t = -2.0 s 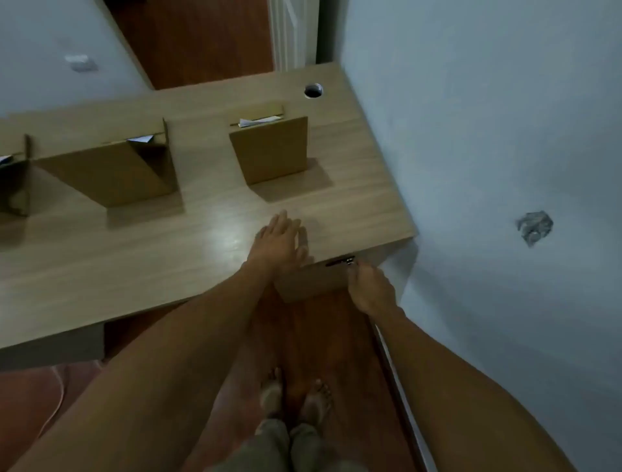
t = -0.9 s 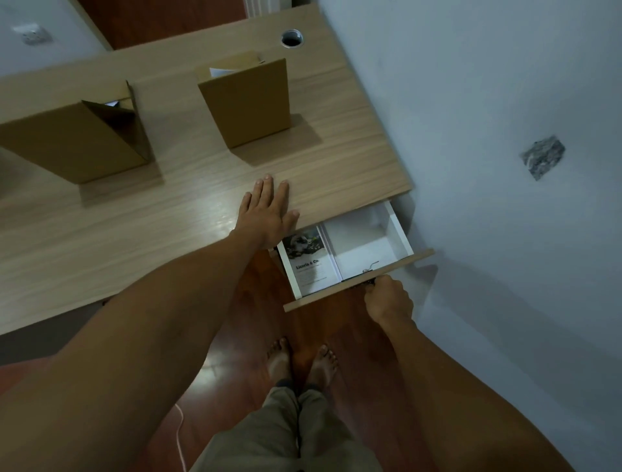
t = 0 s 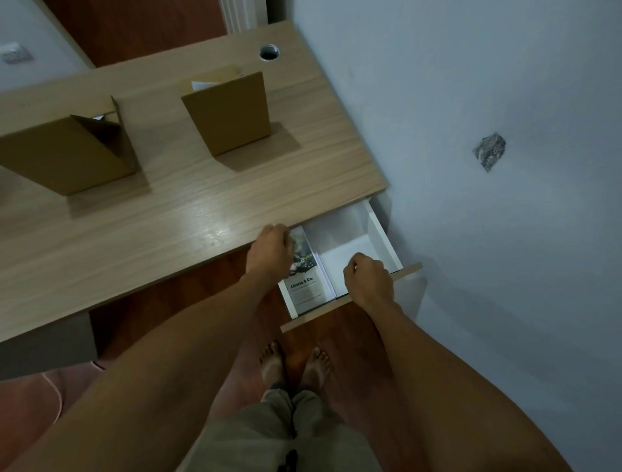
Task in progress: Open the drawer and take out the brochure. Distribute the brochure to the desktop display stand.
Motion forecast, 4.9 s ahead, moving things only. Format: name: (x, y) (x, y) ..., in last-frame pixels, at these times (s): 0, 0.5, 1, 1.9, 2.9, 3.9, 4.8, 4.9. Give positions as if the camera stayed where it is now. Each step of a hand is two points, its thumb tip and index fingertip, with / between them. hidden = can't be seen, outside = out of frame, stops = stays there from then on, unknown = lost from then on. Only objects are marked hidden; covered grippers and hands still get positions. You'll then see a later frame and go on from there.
stack of assorted brochures: (304, 272) (300, 260) (299, 260) (300, 260) (322, 254) outside outside outside
left hand: (288, 235)/(289, 236) (303, 271)/(298, 274) (299, 271)/(295, 274) (299, 271)/(294, 273) (306, 261)/(310, 248) (26, 171)/(26, 149) outside outside
right hand: (355, 265)/(354, 274) (331, 268)/(331, 266) (312, 272)/(317, 273) (322, 270)/(324, 265) (341, 252)/(339, 250) (67, 163)/(61, 159) outside outside

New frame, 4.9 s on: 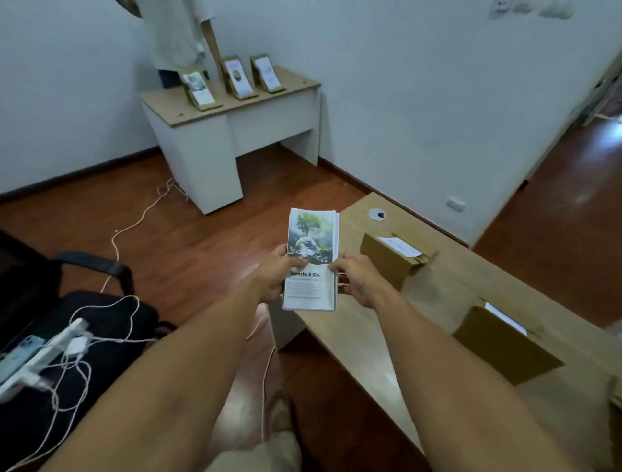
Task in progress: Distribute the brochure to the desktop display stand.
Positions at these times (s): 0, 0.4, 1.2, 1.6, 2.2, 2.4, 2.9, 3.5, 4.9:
stack of assorted brochures: (311, 259) (245, 232) (224, 169) (251, 148) (306, 134) (326, 131) (370, 119) (441, 139) (571, 199)
left hand: (306, 268)/(305, 253) (241, 240)/(238, 228) (215, 172)/(222, 167) (243, 149)/(250, 146) (298, 132)/(305, 130) (319, 130)/(326, 129) (363, 119)/(371, 118) (434, 136)/(444, 139) (568, 193)/(581, 203)
right hand: (330, 270)/(325, 265) (260, 240)/(259, 235) (234, 177)/(233, 172) (259, 155)/(259, 151) (310, 140)/(311, 142) (329, 137)/(329, 136) (369, 124)/(369, 128) (439, 144)/(439, 147) (553, 198)/(560, 204)

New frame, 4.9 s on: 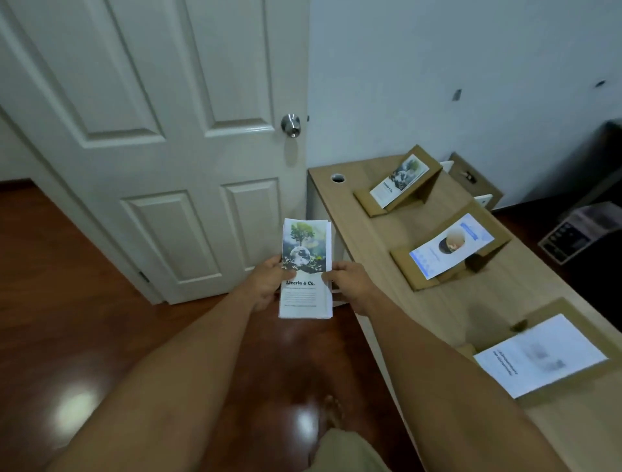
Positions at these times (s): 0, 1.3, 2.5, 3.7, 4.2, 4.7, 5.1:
stack of assorted brochures: (306, 269) (360, 165) (362, 151) stops
left hand: (296, 277)/(299, 262) (353, 161)/(358, 159) (358, 145)/(357, 147) (361, 148)/(361, 150) stops
right hand: (325, 281)/(319, 275) (370, 171)/(368, 172) (371, 153)/(374, 153) (374, 155)/(378, 155) (380, 154)/(379, 150) (385, 155)/(380, 150) (398, 163)/(392, 160)

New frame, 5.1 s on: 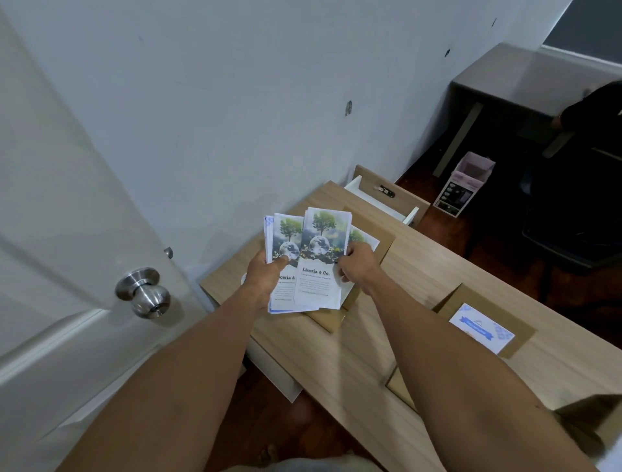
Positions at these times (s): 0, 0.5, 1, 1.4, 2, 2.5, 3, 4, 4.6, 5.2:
stack of assorted brochures: (284, 265) (272, 273) (280, 276) (281, 278) (284, 279) (297, 281) (312, 299) (305, 374) (300, 367) (355, 366)
green tree brochures: (322, 258) (344, 259) stops
green tree brochures: hidden hidden hidden hidden hidden hidden (329, 300) (371, 387) (356, 390) (363, 417)
left hand: (287, 258)/(286, 254) (264, 267)/(263, 266) (274, 271)/(272, 270) (277, 271)/(274, 271) (278, 273)/(276, 272) (292, 276)/(292, 271) (310, 291)/(311, 285) (297, 365)/(293, 358) (290, 359)/(289, 352) (332, 343)/(342, 343)
right hand: (348, 265)/(340, 266) (359, 276)/(354, 272) (359, 279)/(357, 270) (355, 284)/(358, 285) (341, 306)/(348, 300) (323, 271)/(326, 285) (338, 301)/(341, 301) (391, 388)/(383, 380) (378, 385)/(376, 379) (373, 365)/(376, 370)

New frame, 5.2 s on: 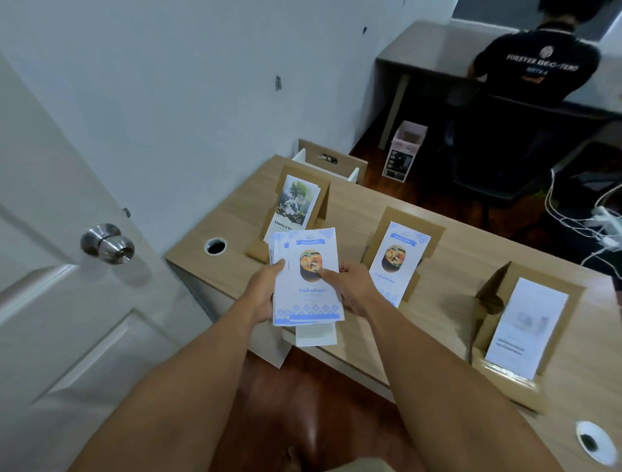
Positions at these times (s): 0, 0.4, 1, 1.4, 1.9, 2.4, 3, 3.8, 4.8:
stack of assorted brochures: (307, 276) (351, 269) (377, 263) (356, 261) (353, 264) (355, 267) (334, 274) (339, 277) (369, 291)
left hand: (286, 263)/(295, 263) (335, 259)/(334, 255) (359, 250)/(359, 248) (353, 250)/(354, 249) (361, 255)/(359, 250) (350, 257)/(345, 252) (323, 265)/(319, 262) (330, 268)/(327, 265) (366, 282)/(365, 279)
right hand: (320, 271)/(324, 275) (362, 264)/(366, 264) (396, 258)/(396, 257) (400, 257)/(403, 255) (395, 258)/(394, 253) (420, 260)/(422, 263) (416, 269)/(412, 269) (403, 283)/(408, 280) (403, 292)/(405, 300)

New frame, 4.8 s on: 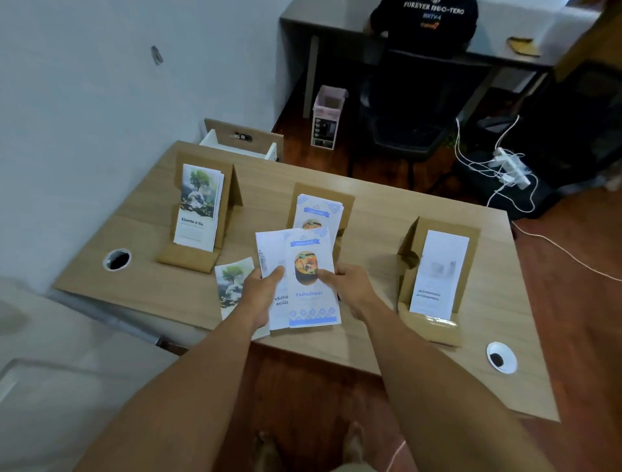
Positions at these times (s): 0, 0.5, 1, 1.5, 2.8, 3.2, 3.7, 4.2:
stack of assorted brochures: (287, 278) (307, 315) (314, 348) (354, 321) (410, 281) (384, 293) (389, 295) (392, 298)
blue food brochures: (311, 276) (377, 326) (362, 339) (368, 357) stops
white brochures with grey picture: hidden hidden hidden hidden (448, 268) (440, 275) stops
left hand: (283, 269)/(284, 266) (303, 308)/(300, 302) (309, 338)/(308, 335) (351, 312)/(346, 306) (403, 274)/(404, 273) (373, 286)/(375, 284) (376, 288)/(380, 284) (381, 291)/(383, 286)
right hand: (319, 272)/(323, 280) (396, 329)/(389, 319) (380, 338)/(380, 332) (371, 316)/(376, 320) (476, 270)/(477, 274) (466, 281)/(464, 282) (463, 287)/(461, 290) (458, 317)/(457, 313)

